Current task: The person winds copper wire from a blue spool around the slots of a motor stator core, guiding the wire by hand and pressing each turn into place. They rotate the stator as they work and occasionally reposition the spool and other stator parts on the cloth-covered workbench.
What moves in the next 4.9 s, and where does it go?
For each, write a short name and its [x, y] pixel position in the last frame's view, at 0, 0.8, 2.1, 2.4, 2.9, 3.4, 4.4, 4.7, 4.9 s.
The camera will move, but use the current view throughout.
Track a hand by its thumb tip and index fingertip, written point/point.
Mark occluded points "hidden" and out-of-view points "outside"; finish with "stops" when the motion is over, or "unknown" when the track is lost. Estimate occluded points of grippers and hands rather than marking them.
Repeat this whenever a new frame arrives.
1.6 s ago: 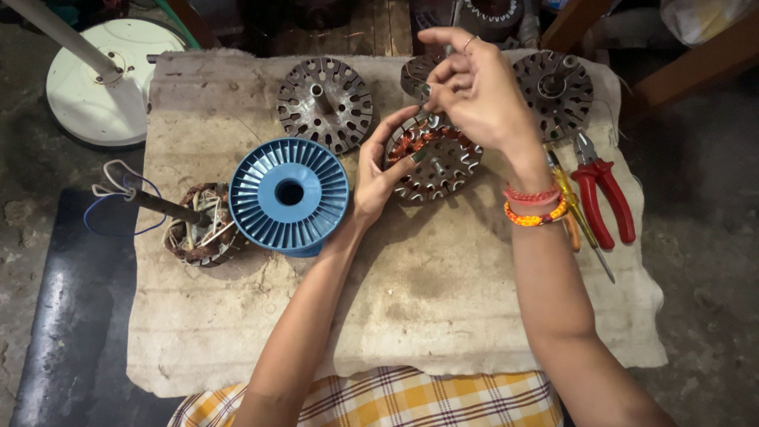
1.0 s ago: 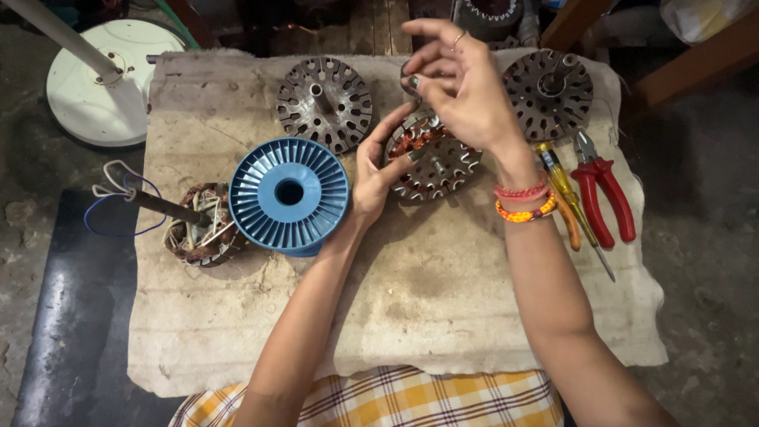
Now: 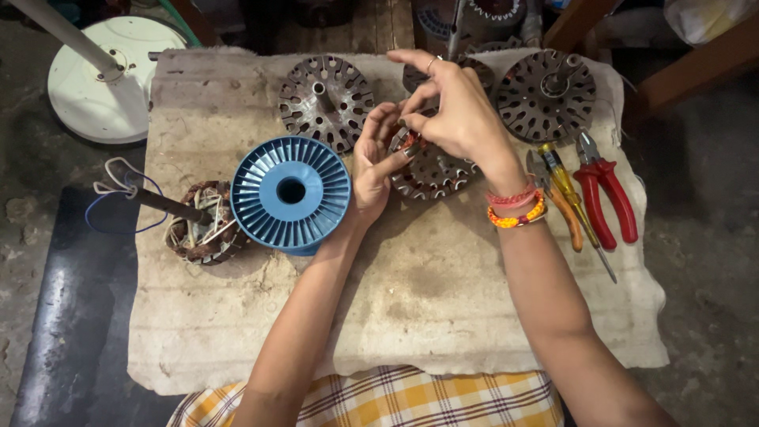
left hand: [410, 160]/[395, 107] [415, 159]/[411, 112] [406, 160]/[407, 102] [405, 154]/[402, 101] [404, 153]/[398, 102] [413, 154]/[416, 112] [416, 158]/[416, 112] [416, 160]/[416, 109] [415, 159]/[413, 105]
right hand: [413, 117]/[395, 52] [464, 103]/[433, 39] [431, 79]/[423, 17] [429, 97]/[410, 41] [412, 117]/[399, 52] [442, 115]/[425, 63] [434, 78]/[426, 40] [434, 71]/[426, 25] [433, 87]/[408, 27]

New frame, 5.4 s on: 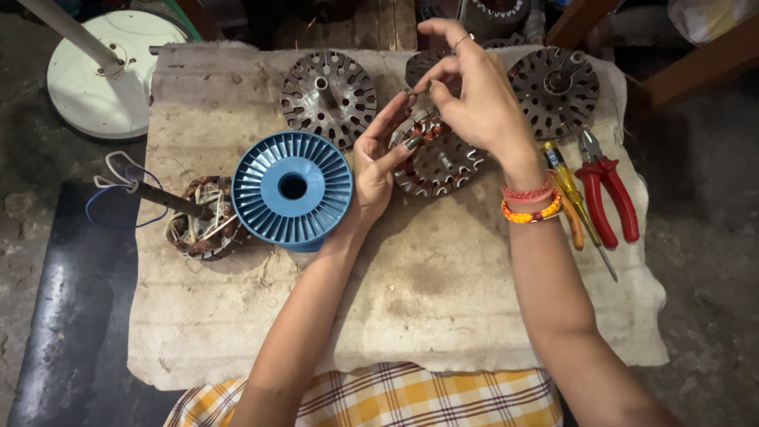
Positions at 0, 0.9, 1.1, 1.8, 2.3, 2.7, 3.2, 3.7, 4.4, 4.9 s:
left hand: [414, 151]/[402, 95] [411, 149]/[408, 99] [413, 147]/[415, 103] [411, 150]/[419, 107] [411, 148]/[419, 104] [414, 150]/[412, 101] [413, 148]/[404, 95] [415, 148]/[401, 99] [413, 150]/[416, 106] [412, 151]/[418, 106]
right hand: [440, 86]/[426, 27] [432, 122]/[413, 54] [449, 114]/[435, 45] [452, 80]/[443, 18] [415, 74]/[428, 3] [425, 61]/outside [415, 102]/[407, 39] [413, 115]/[395, 49] [464, 123]/[435, 77] [450, 76]/[441, 24]

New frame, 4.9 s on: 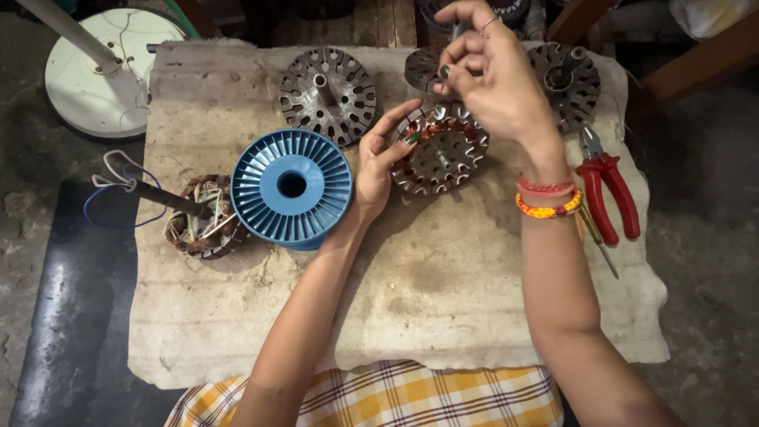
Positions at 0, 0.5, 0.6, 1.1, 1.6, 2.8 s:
left hand: [412, 148]/[418, 103] [415, 146]/[413, 99] [411, 148]/[407, 95] [412, 147]/[404, 96] [411, 148]/[401, 99] [410, 145]/[418, 102]
right hand: [450, 72]/[441, 19] [420, 67]/[421, 11] [424, 73]/[423, 14] [416, 108]/[410, 37] [412, 114]/[389, 45] [456, 57]/[451, 7]

